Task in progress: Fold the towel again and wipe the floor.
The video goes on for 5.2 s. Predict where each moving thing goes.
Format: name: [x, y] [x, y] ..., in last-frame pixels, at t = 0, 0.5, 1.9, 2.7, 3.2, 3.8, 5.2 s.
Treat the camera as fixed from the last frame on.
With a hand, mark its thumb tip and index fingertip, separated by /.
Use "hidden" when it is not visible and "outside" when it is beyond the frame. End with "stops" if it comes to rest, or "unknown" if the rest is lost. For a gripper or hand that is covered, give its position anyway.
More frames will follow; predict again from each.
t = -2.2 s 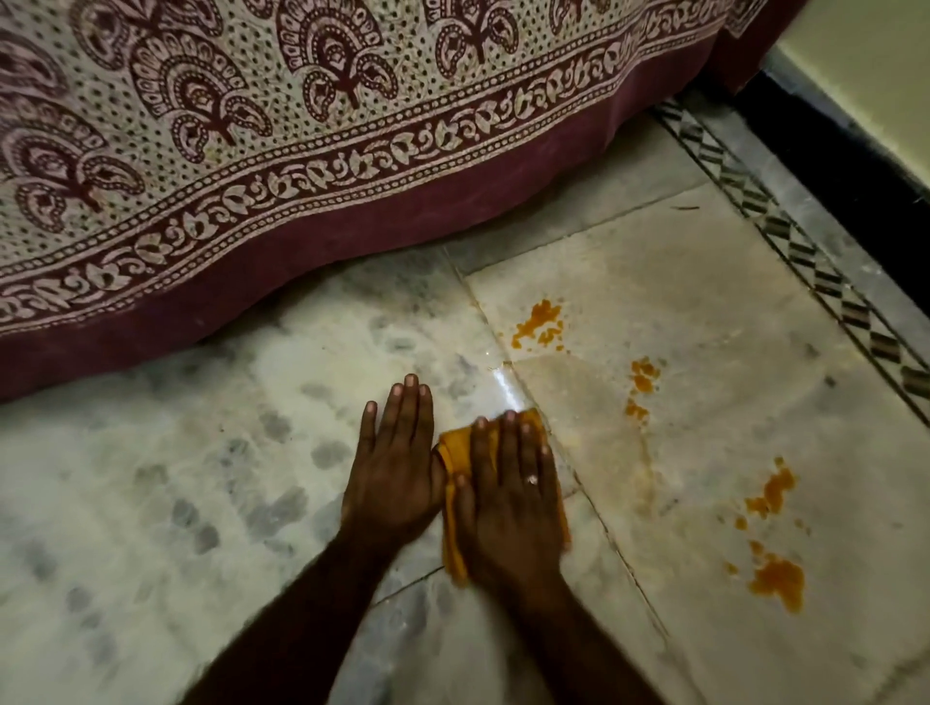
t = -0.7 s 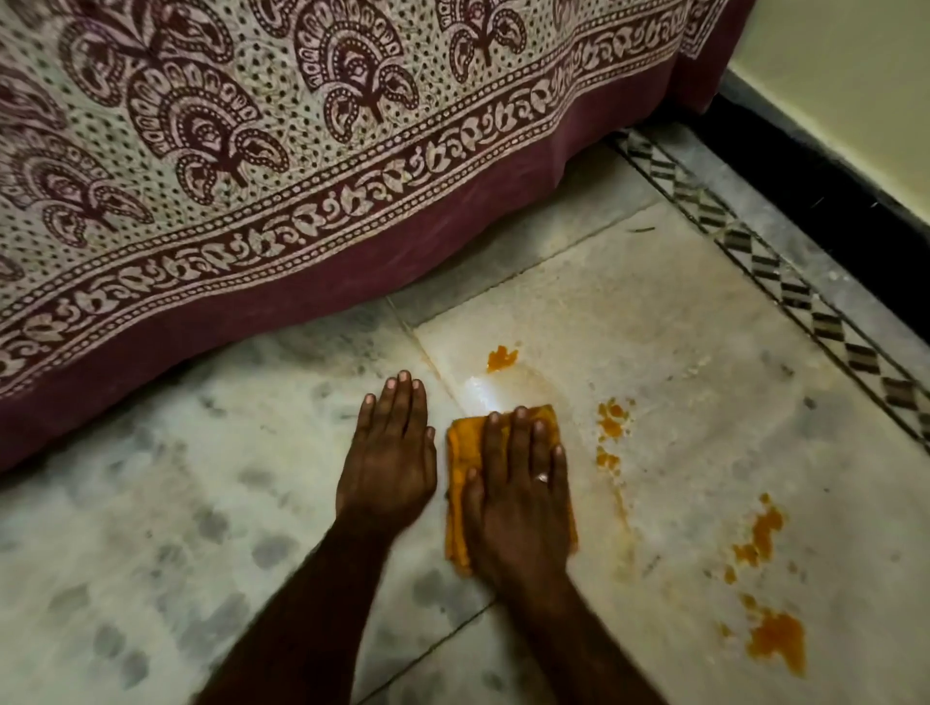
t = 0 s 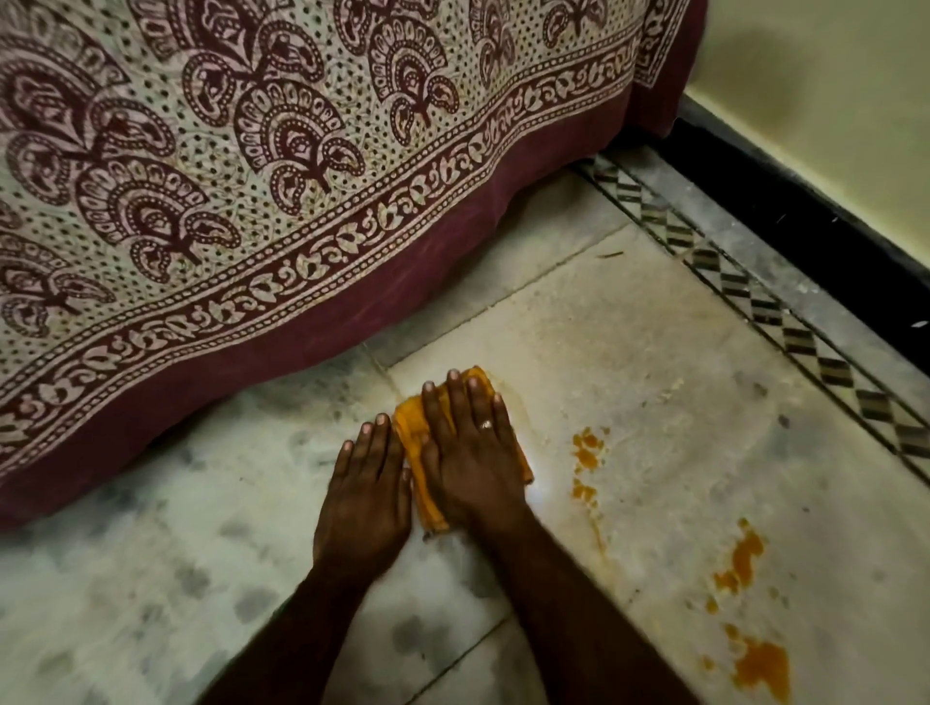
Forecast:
orange patterned towel: [461, 446] [549, 504] [747, 533] [743, 629] [876, 585] [720, 632] outside
left hand: [401, 471]/[390, 429] [491, 451]/[476, 411] [638, 483]/[635, 438] [639, 485]/[639, 435] [639, 484]/[634, 436] [642, 503]/[643, 452] [736, 608]/[726, 545]
right hand: [433, 435]/[440, 385] [524, 485]/[552, 437] [734, 512]/[759, 471] [720, 594]/[765, 561] [868, 550]/[906, 523] [697, 594]/[732, 551] [762, 673]/[809, 639]

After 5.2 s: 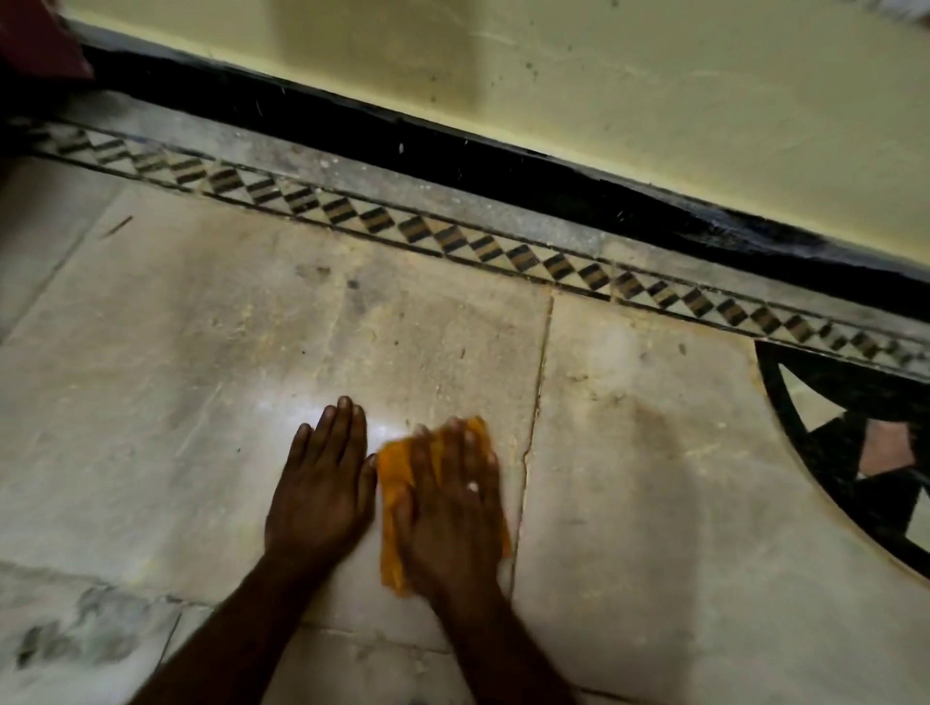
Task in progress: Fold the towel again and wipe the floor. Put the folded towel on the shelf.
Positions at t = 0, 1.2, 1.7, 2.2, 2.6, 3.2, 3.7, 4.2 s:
orange patterned towel: [442, 503] [513, 648] [690, 656] [589, 699] [665, 632] [649, 602] [692, 584] [821, 634]
left hand: [371, 457]/[353, 413] [435, 543]/[402, 487] [489, 512]/[463, 513] [487, 512]/[615, 559] [641, 600]/[702, 557] [656, 554]/[663, 525] [634, 569]/[565, 497] [742, 630]/[722, 464]
right hand: [411, 487]/[434, 434] [488, 704]/[473, 610] [699, 638]/[642, 602] [735, 593]/[678, 599] [722, 466]/[710, 474] [750, 560]/[740, 474] [766, 608]/[793, 495] [876, 636]/outside

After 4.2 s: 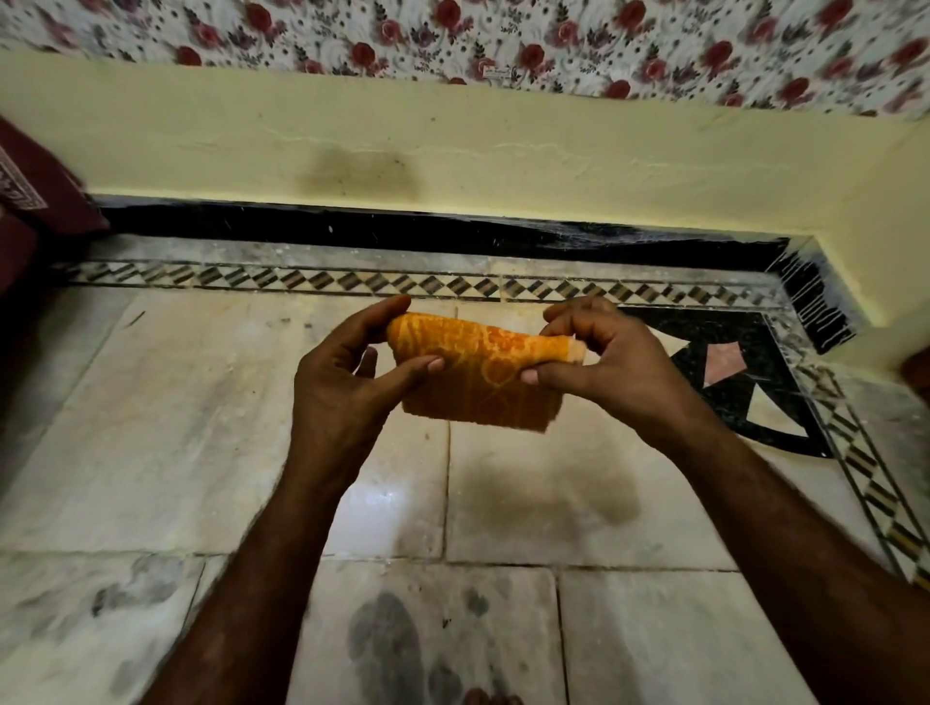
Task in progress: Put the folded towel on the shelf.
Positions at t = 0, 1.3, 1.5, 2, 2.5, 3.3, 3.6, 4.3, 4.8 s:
orange patterned towel: [482, 369] [469, 382] [482, 385] [459, 384] [475, 367] outside hidden hidden hidden
left hand: [436, 366]/[406, 297] [378, 320]/[416, 323] [391, 315]/[427, 324] [380, 303]/[369, 298] [451, 407]/[417, 296] outside unknown
right hand: [522, 374]/[536, 347] [507, 351]/[504, 318] [523, 359]/[514, 316] [489, 381]/[494, 338] [517, 384]/[516, 315] outside unknown

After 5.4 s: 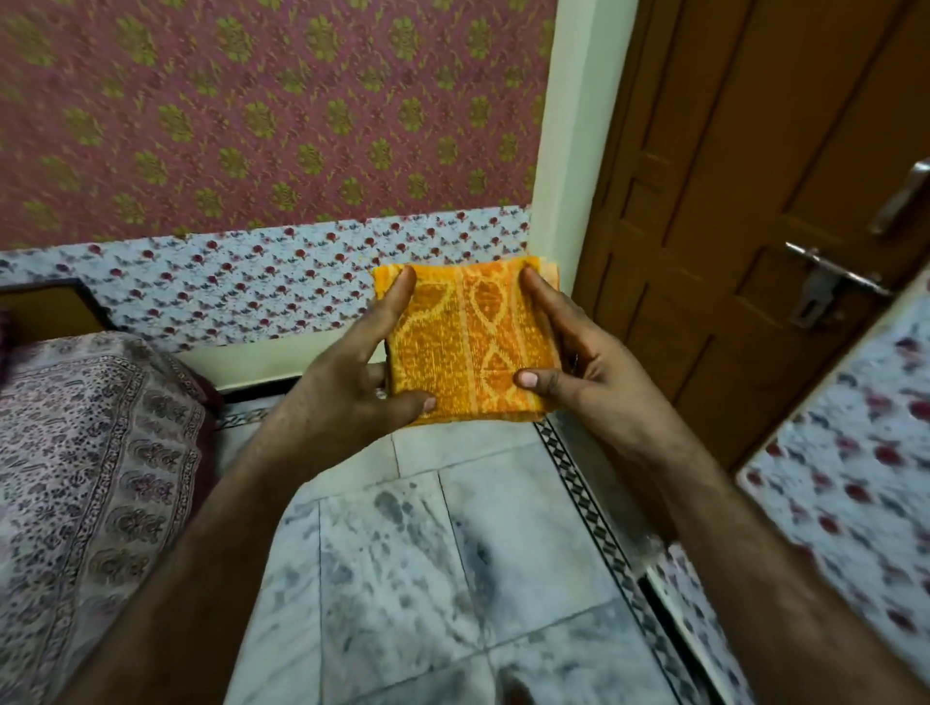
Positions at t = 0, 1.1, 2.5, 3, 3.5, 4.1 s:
orange patterned towel: [469, 342] outside outside outside outside outside
left hand: [436, 405]/[410, 272] outside/[607, 627] outside outside outside outside
right hand: [517, 375]/[523, 276] outside/[908, 627] unknown

